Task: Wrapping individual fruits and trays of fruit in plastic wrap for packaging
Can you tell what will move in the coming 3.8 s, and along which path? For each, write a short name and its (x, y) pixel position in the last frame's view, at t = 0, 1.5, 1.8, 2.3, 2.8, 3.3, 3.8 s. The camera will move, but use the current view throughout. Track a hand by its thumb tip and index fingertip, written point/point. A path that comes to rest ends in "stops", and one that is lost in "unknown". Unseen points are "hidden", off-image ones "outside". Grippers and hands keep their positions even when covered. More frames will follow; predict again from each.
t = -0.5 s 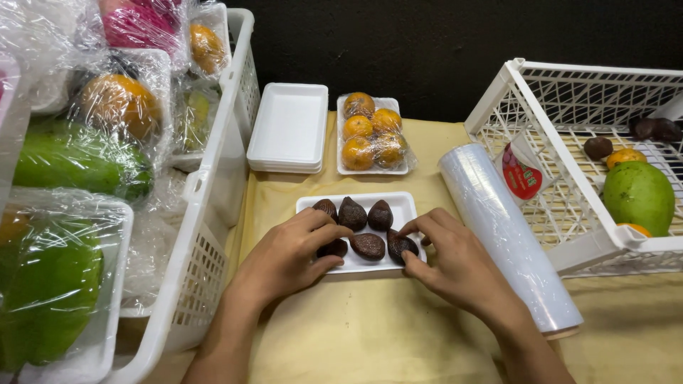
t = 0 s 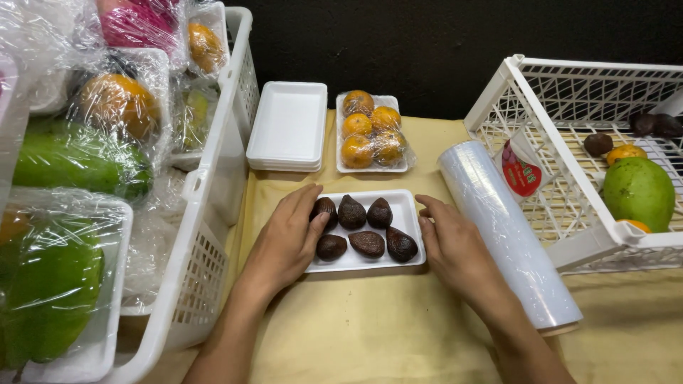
roll of clear plastic wrap: (508, 235) (497, 237) (486, 240) (488, 228) (455, 203) (442, 217) (435, 222)
left hand: (325, 214)/(323, 188) (327, 220)/(326, 193) (326, 219)/(329, 194) (336, 205)/(331, 178) (393, 129)/(393, 116) (388, 147)/(382, 132) (372, 148)/(370, 153)
right hand: (423, 218)/(416, 195) (486, 210)/(503, 179) (479, 211)/(491, 187) (484, 194)/(479, 179) (472, 174)/(445, 176) (454, 194)/(431, 169) (451, 204)/(430, 165)

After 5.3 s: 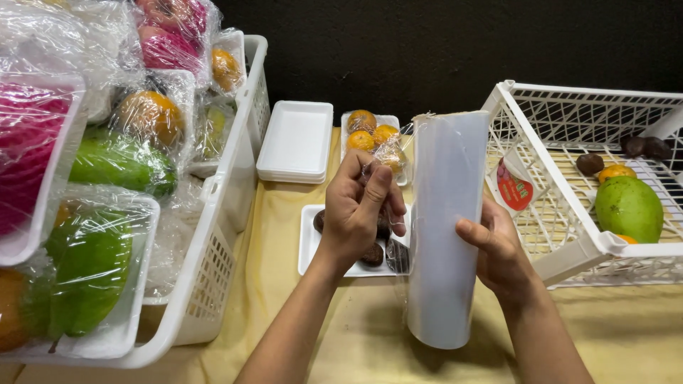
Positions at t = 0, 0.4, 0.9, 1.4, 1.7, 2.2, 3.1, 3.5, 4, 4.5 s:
roll of clear plastic wrap: (446, 229) (455, 232) (451, 231) (452, 232) (453, 231) (459, 225) (439, 217) (444, 230) (437, 242) (413, 243)
left hand: (383, 167)/(384, 179) (375, 165)/(380, 179) (371, 161)/(373, 168) (389, 191)/(415, 195) (395, 171)/(404, 199) (377, 159)/(384, 186) (335, 130)/(330, 167) (299, 160)/(310, 180) (267, 200)/(267, 202) (265, 213)/(268, 199)
right hand: (452, 220)/(446, 196) (459, 226)/(453, 192) (456, 226)/(447, 188) (455, 224)/(452, 197) (456, 220)/(455, 197) (449, 225)/(462, 192) (439, 248)/(454, 170) (451, 213)/(438, 208) (431, 228)/(419, 185) (398, 239)/(416, 162)

